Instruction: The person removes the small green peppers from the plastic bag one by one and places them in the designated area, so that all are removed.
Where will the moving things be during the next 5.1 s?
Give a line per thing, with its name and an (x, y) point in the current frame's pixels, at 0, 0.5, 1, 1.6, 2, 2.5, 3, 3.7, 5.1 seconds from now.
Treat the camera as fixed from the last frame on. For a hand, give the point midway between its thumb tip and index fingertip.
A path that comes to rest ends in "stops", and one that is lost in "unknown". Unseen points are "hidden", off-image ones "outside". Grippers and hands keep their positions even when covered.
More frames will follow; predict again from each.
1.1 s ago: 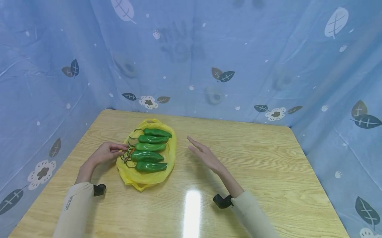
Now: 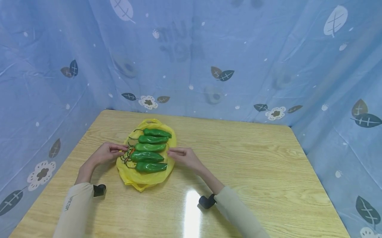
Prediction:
dark green pepper with stem: (150, 167) (150, 167) (150, 167) (151, 168) (152, 168) (151, 168) (152, 167) (159, 160) (190, 179)
right hand: (169, 154) (165, 158) (161, 162) (160, 168) (160, 170) (158, 171) (159, 168) (166, 161) (200, 181)

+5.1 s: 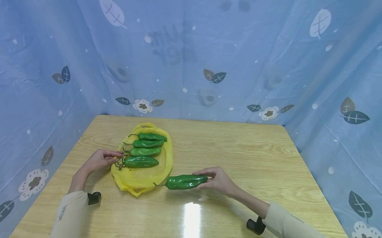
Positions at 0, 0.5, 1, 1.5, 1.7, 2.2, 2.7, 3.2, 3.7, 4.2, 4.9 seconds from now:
dark green pepper with stem: (186, 182) (193, 181) (196, 174) (197, 163) (196, 159) (196, 152) (197, 144) (197, 139) (198, 136) stops
right hand: (196, 183) (203, 182) (205, 175) (205, 164) (205, 161) (204, 154) (205, 145) (204, 140) (205, 137) stops

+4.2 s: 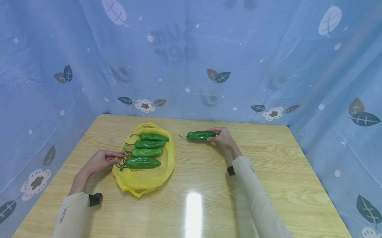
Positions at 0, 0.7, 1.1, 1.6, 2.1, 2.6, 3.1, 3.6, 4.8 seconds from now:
right hand: (208, 136) (206, 137) (206, 137) (206, 136) (207, 136) (212, 132) (203, 138) (197, 154) (183, 191)

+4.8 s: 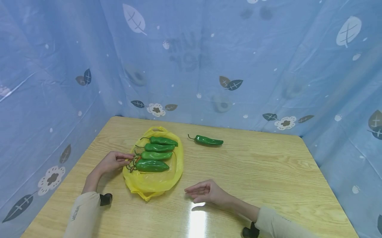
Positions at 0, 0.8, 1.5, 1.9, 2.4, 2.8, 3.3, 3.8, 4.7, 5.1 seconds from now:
stemless dark green pepper: (152, 166) (152, 166) (152, 166) (150, 166) (149, 167) (149, 167) (156, 164) (174, 163) (195, 176) (201, 190)
right hand: (191, 197) (177, 183) (163, 163) (158, 166) (155, 170) (156, 169) (164, 166) (182, 165) (205, 179) (211, 192)

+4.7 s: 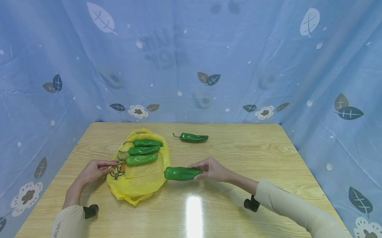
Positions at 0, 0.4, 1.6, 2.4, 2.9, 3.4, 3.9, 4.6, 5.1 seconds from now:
stemless dark green pepper: (183, 174) (190, 186) (193, 155) (191, 147) (193, 148) stops
right hand: (192, 175) (199, 187) (201, 156) (199, 147) (200, 149) (199, 148) (201, 147) (206, 143) (200, 156)

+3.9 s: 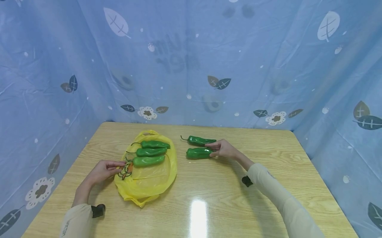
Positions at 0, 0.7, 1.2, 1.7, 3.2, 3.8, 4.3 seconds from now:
right hand: (208, 151) (214, 147) (207, 161) (196, 174) (165, 157) (157, 161) (154, 160)

